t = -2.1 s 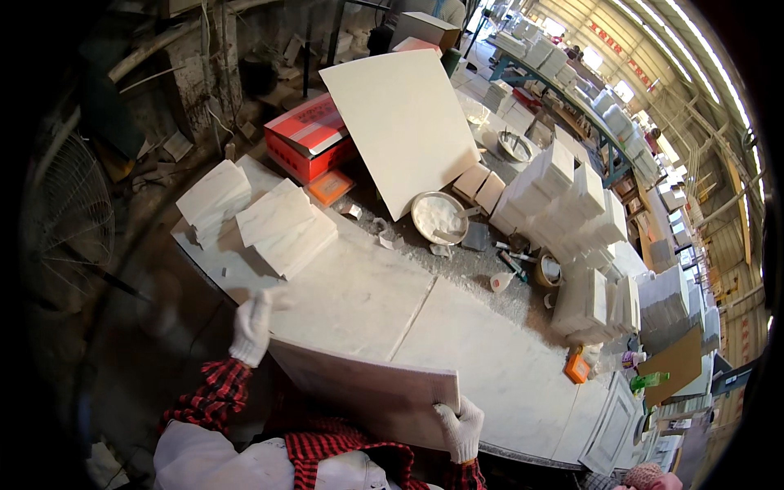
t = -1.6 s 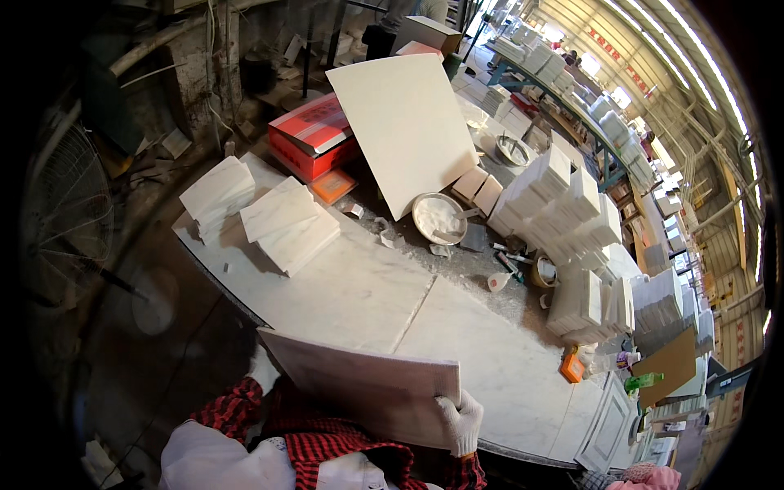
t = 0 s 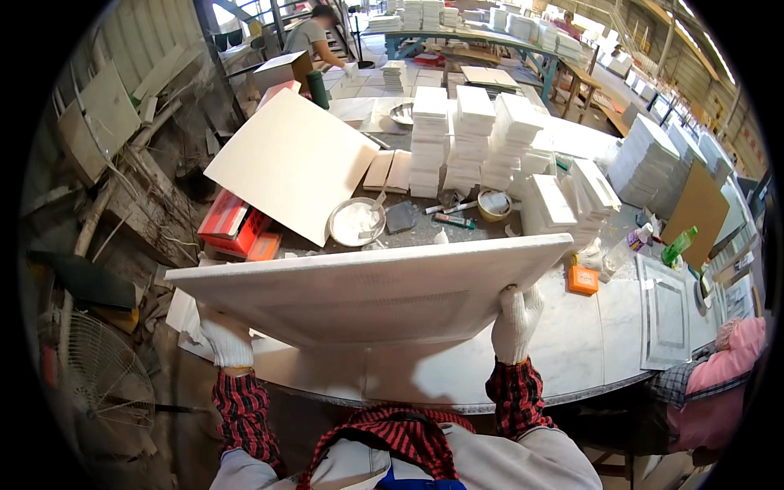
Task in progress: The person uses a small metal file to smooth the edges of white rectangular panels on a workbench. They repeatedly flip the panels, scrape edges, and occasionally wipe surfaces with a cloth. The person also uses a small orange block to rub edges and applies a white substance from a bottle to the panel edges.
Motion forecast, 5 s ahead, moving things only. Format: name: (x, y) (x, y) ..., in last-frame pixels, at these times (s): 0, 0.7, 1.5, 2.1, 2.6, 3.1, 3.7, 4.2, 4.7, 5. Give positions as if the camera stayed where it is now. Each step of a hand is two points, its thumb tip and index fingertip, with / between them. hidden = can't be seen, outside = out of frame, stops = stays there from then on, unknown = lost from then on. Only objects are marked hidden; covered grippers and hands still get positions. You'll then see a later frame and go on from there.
white marble panel with grey square inlay: (374, 294) (376, 323) (385, 410) (379, 402) (377, 360) (380, 354) stops
small flat metal file: (380, 200) (380, 200) (380, 200) (380, 200) (380, 200) (380, 200) (380, 200) (380, 200) (398, 231) (539, 361)
left hand: (205, 291)/(214, 273) (218, 319)/(211, 301) (284, 388)/(271, 367) (329, 383)/(323, 370) (322, 395)/(317, 388) (365, 445)/(365, 441) (357, 431)/(352, 437) (407, 426)/(424, 399) (409, 435)/(425, 403) (425, 449)/(438, 405)
right hand: (508, 285)/(500, 281) (529, 319)/(518, 292) (472, 436)/(465, 431) (444, 444)/(431, 438) (459, 413)/(445, 410) (452, 418)/(435, 417) (423, 444)/(415, 449) (376, 244)/(399, 229) (408, 235)/(407, 227) (553, 377)/(552, 370)

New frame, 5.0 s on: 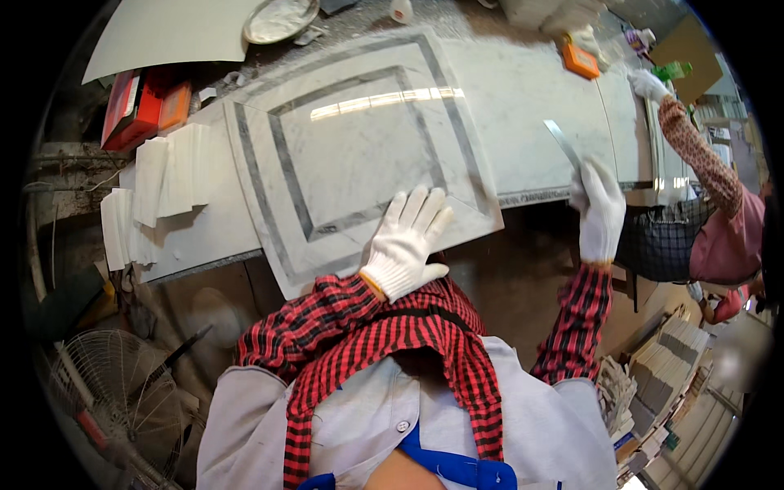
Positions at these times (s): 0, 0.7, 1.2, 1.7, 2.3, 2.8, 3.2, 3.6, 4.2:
small flat metal file: (564, 145) (531, 258) (510, 271) (492, 207) (488, 207) (489, 203) (486, 207) stops
left hand: (446, 271)/(448, 209) (524, 256)/(519, 250) (483, 295)/(474, 285) (456, 149)/(453, 123) (460, 147)/(452, 120) (461, 146)/(454, 120) (459, 144)/(453, 120) (458, 143)/(452, 119) (450, 143)/(447, 121)
right hand: (587, 166)/(580, 158) (541, 269)/(538, 253) (515, 273)/(510, 272) (505, 205)/(498, 202) (499, 211)/(501, 209) (501, 209)/(501, 209) (497, 213)/(500, 214) (497, 212)/(499, 209) (492, 217)/(493, 217)

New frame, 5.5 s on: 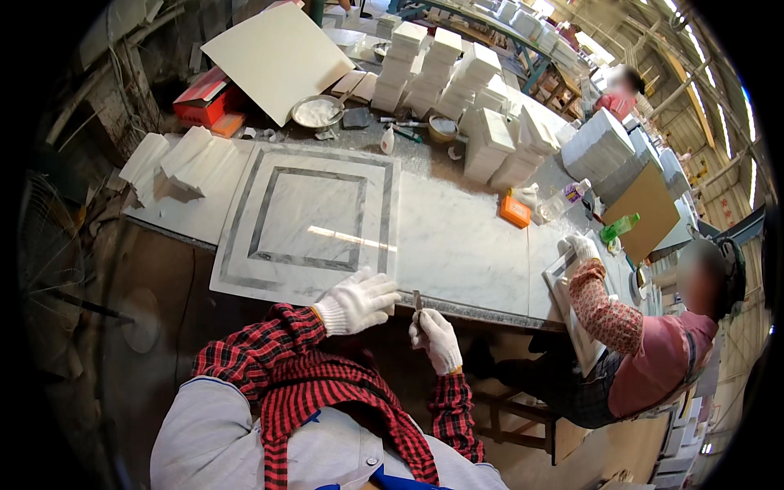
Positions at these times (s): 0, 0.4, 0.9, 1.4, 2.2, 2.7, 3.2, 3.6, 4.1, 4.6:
small flat metal file: (418, 305) (422, 314) (377, 333) (391, 295) (425, 305) (400, 322) (378, 314) (355, 304) (349, 315) (351, 307)
left hand: (380, 318)/(392, 301) (379, 357)/(386, 348) (370, 346)/(373, 341) (358, 352)/(358, 343) (352, 322)/(355, 317) (405, 229)/(410, 211) (389, 233)/(400, 217) (383, 231)/(394, 217) stops
right hand: (421, 314)/(412, 319) (429, 325)/(419, 326) (386, 346)/(383, 341) (400, 308)/(399, 294) (429, 318)/(424, 306) (399, 339)/(393, 327) (385, 321)/(373, 321) (365, 310)/(354, 312) (360, 319)/(349, 319) (361, 310)/(352, 313)

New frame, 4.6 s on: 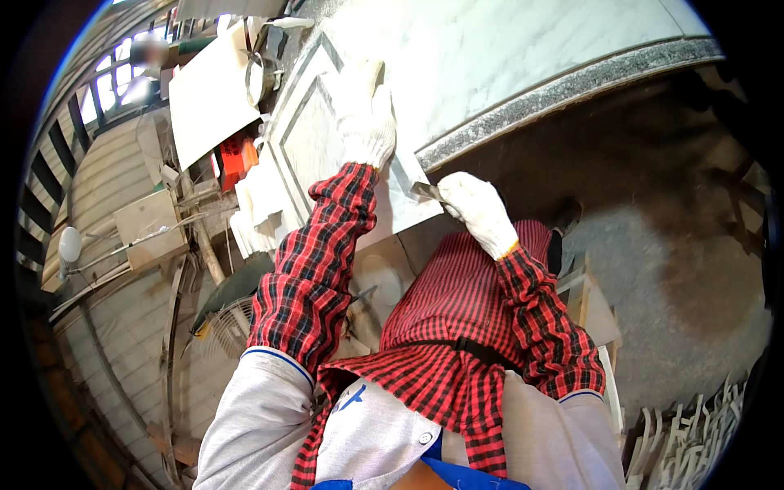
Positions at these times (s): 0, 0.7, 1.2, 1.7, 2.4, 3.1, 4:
small flat metal file: (428, 191) (430, 188) (450, 174) (470, 172) (473, 201) (451, 194) (460, 191)
left hand: (380, 90)/(377, 65) (383, 87)/(380, 62) (396, 79)/(391, 57) (420, 75)/(418, 54) (447, 103)/(448, 66) (443, 101)/(445, 73) (443, 101)/(447, 75)
right hand: (441, 186)/(438, 195) (447, 186)/(441, 193) (461, 170)/(457, 178) (478, 178)/(492, 175) (473, 220)/(463, 215) (448, 208)/(449, 187) (438, 208)/(449, 181)

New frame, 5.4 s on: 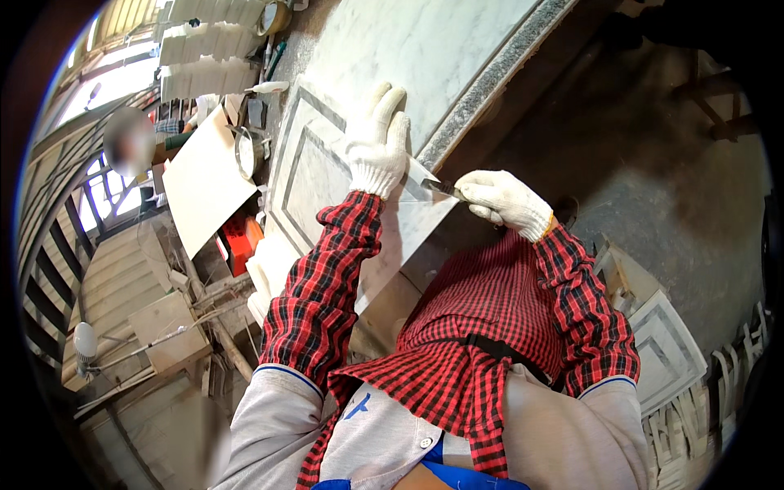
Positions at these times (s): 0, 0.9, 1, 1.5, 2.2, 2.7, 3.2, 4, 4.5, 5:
small flat metal file: (441, 187) (428, 181) (424, 182) (429, 187) (455, 193) (453, 213) (487, 143) (425, 213) (355, 112) (257, 140)
left hand: (400, 118)/(397, 94) (390, 118)/(390, 95) (390, 118)/(390, 94) (392, 120)/(391, 96) (391, 123)/(390, 99) (392, 121)/(391, 97) (414, 113)/(406, 93) (460, 209)/(479, 205) (406, 183)/(401, 169) (393, 161)/(379, 143)
right hand: (461, 185)/(454, 196) (452, 182)/(444, 195) (448, 181)/(439, 192) (451, 186)/(442, 197) (472, 191)/(466, 202) (471, 204)/(467, 216) (512, 155)/(503, 158) (485, 222)/(485, 213) (397, 100)/(394, 94) (260, 127)/(262, 126)

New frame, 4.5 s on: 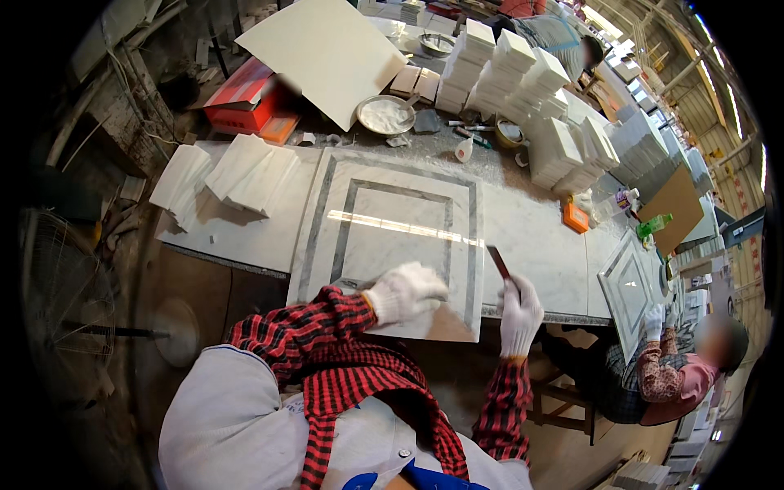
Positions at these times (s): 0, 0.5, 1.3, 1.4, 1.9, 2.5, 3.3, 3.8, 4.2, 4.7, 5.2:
white marble panel with grey square inlay: (392, 239) (392, 239) (392, 239) (392, 239) (392, 239) (396, 243) (396, 254) (399, 262) (404, 258) stops
small flat metal file: (499, 262) (405, 128) (409, 100) (409, 100) (409, 100) hidden hidden hidden hidden hidden hidden
orange sanding block: (575, 217) (575, 217) (575, 217) (575, 217) (578, 214) (586, 251) (487, 350) (484, 353) (485, 348) (479, 342) (489, 356)
left hand: (437, 302)/(440, 291) (442, 282)/(448, 264) (439, 292)/(448, 260) (438, 292)/(447, 260) (448, 289)/(451, 256) (452, 284)/(457, 252) (439, 334)/(465, 315) (433, 342)/(460, 325) (428, 342)/(460, 325) (420, 345)/(455, 324) (436, 383)/(461, 365)
right hand: (509, 284)/(507, 278) (423, 133)/(421, 132) (480, 262)/(489, 245) (507, 274)/(518, 260) (562, 226)/(571, 214) (582, 248)/(588, 234) (483, 339)/(475, 331) (476, 345)/(474, 335) (476, 339)/(474, 330) (469, 335)/(462, 330) (475, 347)/(465, 339)

